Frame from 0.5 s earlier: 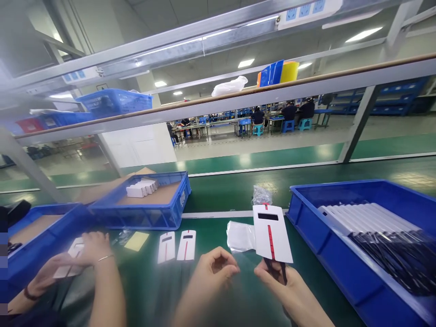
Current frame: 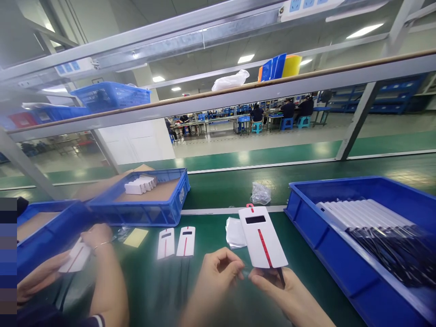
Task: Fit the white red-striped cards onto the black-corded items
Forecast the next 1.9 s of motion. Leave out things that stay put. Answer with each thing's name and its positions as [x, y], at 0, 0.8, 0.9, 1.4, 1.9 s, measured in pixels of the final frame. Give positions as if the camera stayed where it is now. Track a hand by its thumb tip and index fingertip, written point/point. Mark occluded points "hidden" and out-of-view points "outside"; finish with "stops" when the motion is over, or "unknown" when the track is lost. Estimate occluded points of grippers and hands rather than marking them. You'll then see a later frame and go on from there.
white red-striped corded device: [262, 237] [260, 236] [262, 235] [255, 241] [254, 239]
left hand: [243, 259]/[242, 271] [245, 268]/[244, 282] [246, 270]/[244, 284] [244, 267]/[245, 280] [246, 271]/[244, 273]
right hand: [251, 268]/[253, 278] [252, 268]/[257, 282] [251, 268]/[257, 284] [252, 274]/[250, 276] [247, 278]/[252, 278]

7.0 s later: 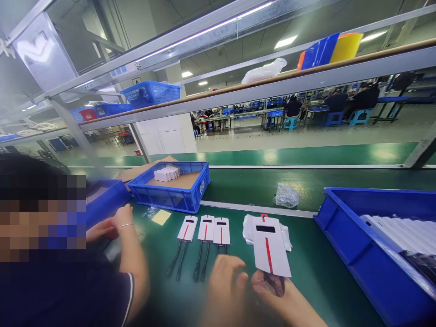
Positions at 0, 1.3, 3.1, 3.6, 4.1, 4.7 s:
white red-striped corded device: hidden [264, 241] hidden hidden [286, 314] [283, 307]
clear plastic bag: [253, 295] [258, 303] [235, 297] [239, 298] [249, 300] [270, 302]
left hand: [253, 278]/[256, 275] [256, 282]/[246, 287] [229, 270]/[228, 282] [231, 273]/[231, 286] [236, 276]/[239, 271] outside/[264, 271]

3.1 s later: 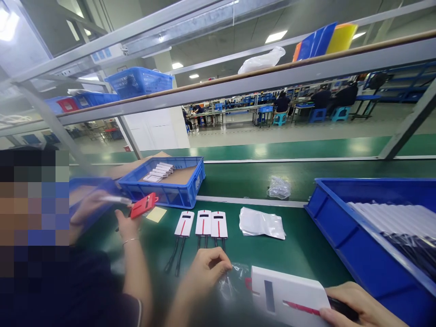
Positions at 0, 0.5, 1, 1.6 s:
clear plastic bag: [238, 288] [241, 289] [251, 289] [272, 290]
left hand: [230, 263]/[229, 274] [233, 265]/[233, 278] [237, 268]/[241, 262] [272, 320]/[266, 261]

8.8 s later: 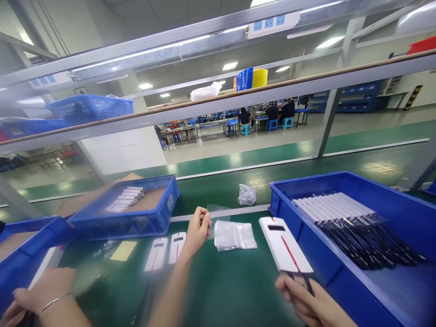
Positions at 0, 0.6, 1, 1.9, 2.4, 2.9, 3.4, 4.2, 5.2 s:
white red-striped corded device: [285, 244] [244, 229] [247, 230] [246, 235] [235, 240] [231, 249] [236, 249] [253, 230] [240, 245]
clear plastic bag: [219, 221] [219, 283] [224, 272] [235, 290] [240, 284] [236, 291] [237, 300] [242, 298] [237, 303]
left hand: [209, 214]/[210, 220] [218, 271]/[216, 282] [214, 266]/[214, 264] [214, 270]/[213, 272] [159, 270]/[160, 269] [168, 266]/[170, 267] [236, 294]/[231, 294] [239, 297]/[230, 299] [239, 289]/[231, 302]
right hand: [280, 266]/[270, 278] [233, 265]/[245, 283] [231, 267]/[244, 280] [236, 278]/[237, 279] [233, 281]/[237, 281] [233, 294]/[234, 291] [240, 298]/[244, 295] [247, 278]/[251, 277] [244, 294]/[243, 289]

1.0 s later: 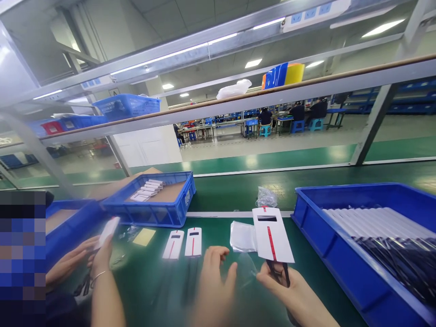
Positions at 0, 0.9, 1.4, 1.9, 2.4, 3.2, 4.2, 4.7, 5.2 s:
white red-striped corded device: [272, 234] [271, 240] [257, 243] [253, 252] [258, 252] [278, 236] [263, 249] [258, 253] [263, 262]
clear plastic bag: [246, 273] [256, 294] [261, 289] [257, 294] [258, 304] [264, 303] [259, 307] [261, 300] [257, 306]
left hand: [234, 265]/[234, 264] [234, 269]/[233, 271] [178, 259]/[178, 260] [188, 257]/[189, 259] [257, 298]/[251, 297] [261, 301]/[250, 302] [262, 293]/[251, 305] [260, 310]/[253, 310] [259, 288]/[248, 309]
right hand: [254, 269]/[267, 285] [258, 281]/[258, 283] [254, 284]/[258, 286] [256, 297]/[256, 294] [262, 302]/[267, 301] [271, 284]/[274, 284] [268, 299]/[266, 294] [262, 298]/[272, 303] [270, 307]/[278, 314]

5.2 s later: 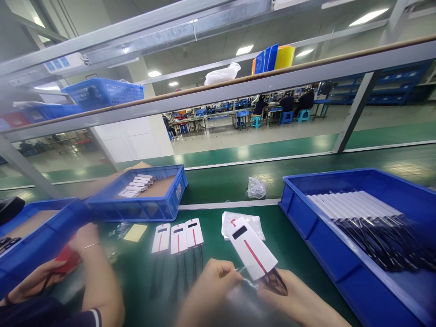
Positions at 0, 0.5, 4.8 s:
white red-striped corded device: [251, 248] [241, 241] [289, 247]
left hand: [247, 273]/[237, 292] [257, 291]/[244, 293] [244, 274]/[237, 284]
right hand: [256, 289]/[264, 294] [247, 276]/[253, 283] [292, 291]/[294, 292]

